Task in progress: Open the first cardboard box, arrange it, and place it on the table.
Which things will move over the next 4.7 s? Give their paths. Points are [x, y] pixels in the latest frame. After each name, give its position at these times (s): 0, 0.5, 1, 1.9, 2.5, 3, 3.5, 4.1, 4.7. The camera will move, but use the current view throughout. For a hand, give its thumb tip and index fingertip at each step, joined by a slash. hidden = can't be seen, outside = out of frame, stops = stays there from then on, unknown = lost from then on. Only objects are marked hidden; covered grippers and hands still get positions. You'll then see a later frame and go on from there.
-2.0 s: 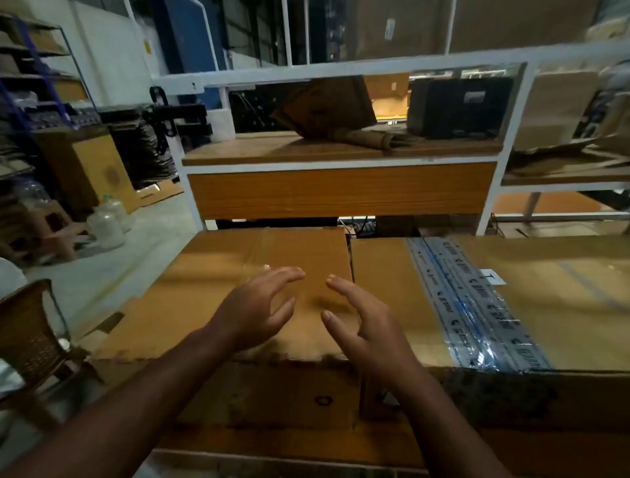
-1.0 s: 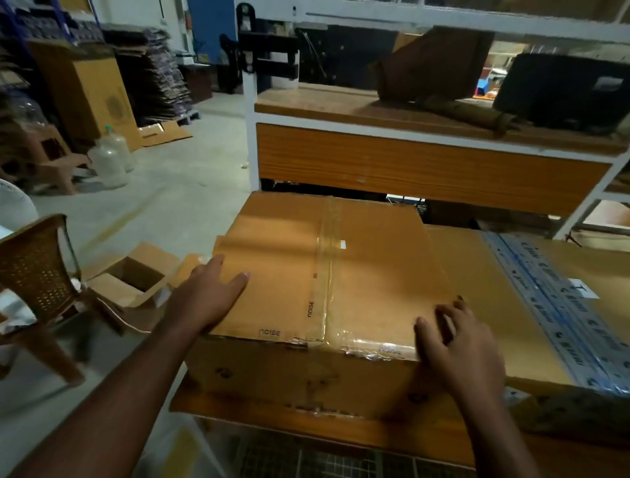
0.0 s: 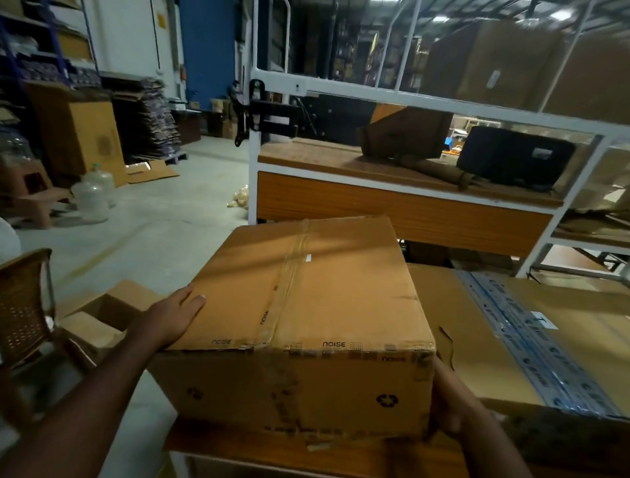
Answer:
brown cardboard box with Noise logo: [300, 320] [346, 310] [252, 311] [183, 309] [163, 328] [183, 321] [173, 317] [171, 355] [192, 362]
left hand: [205, 293]/[194, 283] [269, 288]/[268, 281] [154, 270]/[178, 271] [32, 334]/[49, 326] [8, 324]/[6, 330] [99, 330]/[75, 289] [4, 287]/[19, 305] outside/[53, 302] outside
right hand: [411, 341]/[397, 365] [460, 313]/[452, 293] [281, 307]/[330, 220] [186, 347]/[235, 275] [177, 362]/[206, 324] [241, 302]/[274, 295] [224, 292]/[263, 283] [223, 252]/[236, 212] [176, 371]/[177, 382]

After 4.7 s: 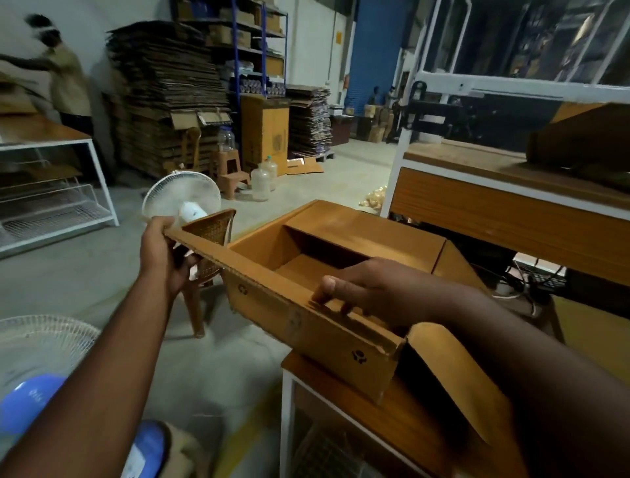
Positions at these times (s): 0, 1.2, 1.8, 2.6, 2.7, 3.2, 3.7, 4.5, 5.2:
brown cardboard box with Noise logo: [330, 286] [349, 310] [343, 314] [326, 329] [324, 332] [332, 329] [345, 323] [357, 312] [355, 325]
left hand: [176, 221]/[187, 223] [258, 287]/[245, 264] [247, 290]/[237, 265] [203, 337]/[191, 301] [203, 336]/[190, 302] [249, 314]/[225, 287] [256, 282]/[229, 259] [265, 262]/[265, 250] [289, 264]/[293, 254]
right hand: [323, 281]/[316, 297] [322, 323]/[331, 326] [430, 225]/[420, 204] [442, 268]/[459, 253] [441, 278]/[451, 276] [421, 304]/[448, 287] [453, 325]/[471, 306] [463, 327]/[488, 316] [431, 337]/[448, 319]

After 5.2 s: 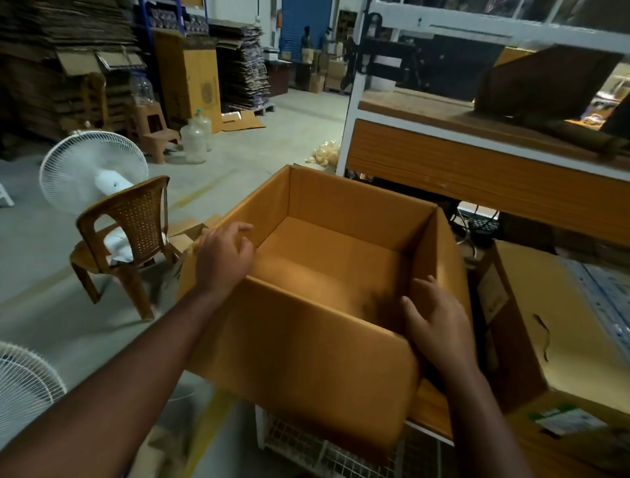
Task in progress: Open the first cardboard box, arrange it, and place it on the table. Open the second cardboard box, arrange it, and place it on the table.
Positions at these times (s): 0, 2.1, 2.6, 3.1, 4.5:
brown cardboard box with Noise logo: [325, 296] [264, 356] stops
cardboard box with printed grey-blue tape: [561, 340] outside outside outside outside
left hand: [244, 240]/[248, 227] [588, 348]/[539, 311] outside/[598, 319] outside outside

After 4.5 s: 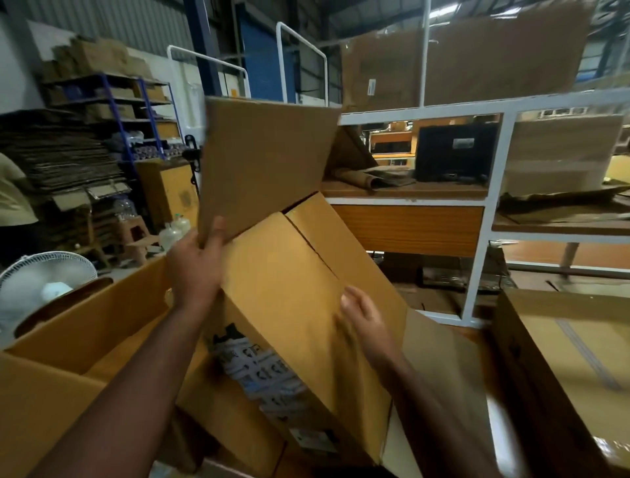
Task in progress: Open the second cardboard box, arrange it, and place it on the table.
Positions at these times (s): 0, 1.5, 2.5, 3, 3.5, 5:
cardboard box with printed grey-blue tape: [305, 320] [230, 260] [110, 287] [110, 308] [127, 325] [151, 317]
left hand: [221, 221]/[225, 234] outside/[12, 186] outside/[8, 284] outside [34, 315]/[2, 298] outside/[7, 334]
right hand: [342, 290]/[345, 281] [343, 271]/[350, 260] [103, 291]/[146, 261] [130, 337]/[137, 323] [134, 343]/[167, 326] unknown

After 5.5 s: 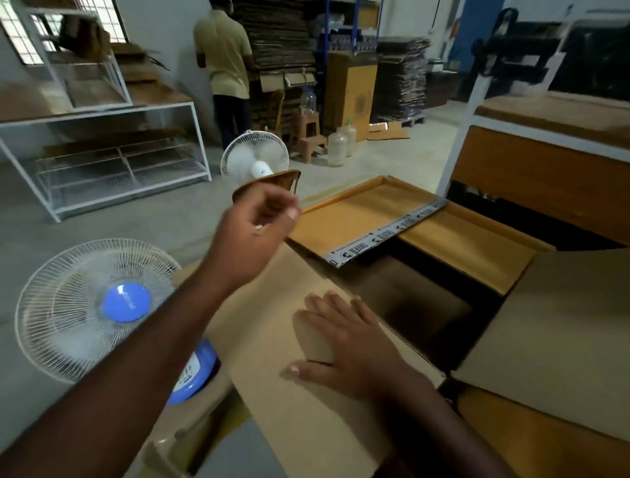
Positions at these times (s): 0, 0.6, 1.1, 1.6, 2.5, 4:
cardboard box with printed grey-blue tape: [404, 296] [403, 283] [386, 271] [379, 282] [387, 291] [382, 296]
left hand: [294, 211]/[292, 197] [296, 212]/[290, 206] [289, 219]/[273, 200] [282, 232]/[281, 217] [284, 241]/[282, 220] [298, 261]/[304, 265]
right hand: [291, 366]/[298, 308] [340, 326]/[348, 300] [338, 251]/[353, 235] [430, 255]/[465, 233] [589, 229]/[627, 230] [515, 253]/[534, 258]

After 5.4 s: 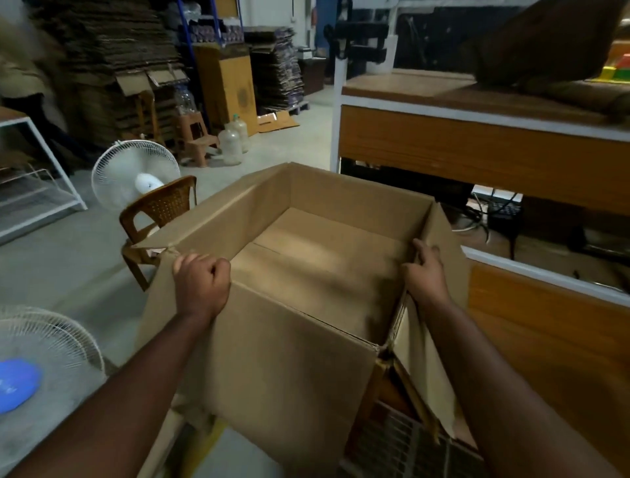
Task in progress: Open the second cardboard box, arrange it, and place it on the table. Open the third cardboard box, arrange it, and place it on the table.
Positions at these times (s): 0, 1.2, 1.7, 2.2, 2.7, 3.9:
cardboard box with printed grey-blue tape: [305, 286] [317, 268] stops
left hand: [217, 260]/[222, 279] outside outside outside outside outside
right hand: [403, 268]/[412, 241] outside outside outside outside unknown

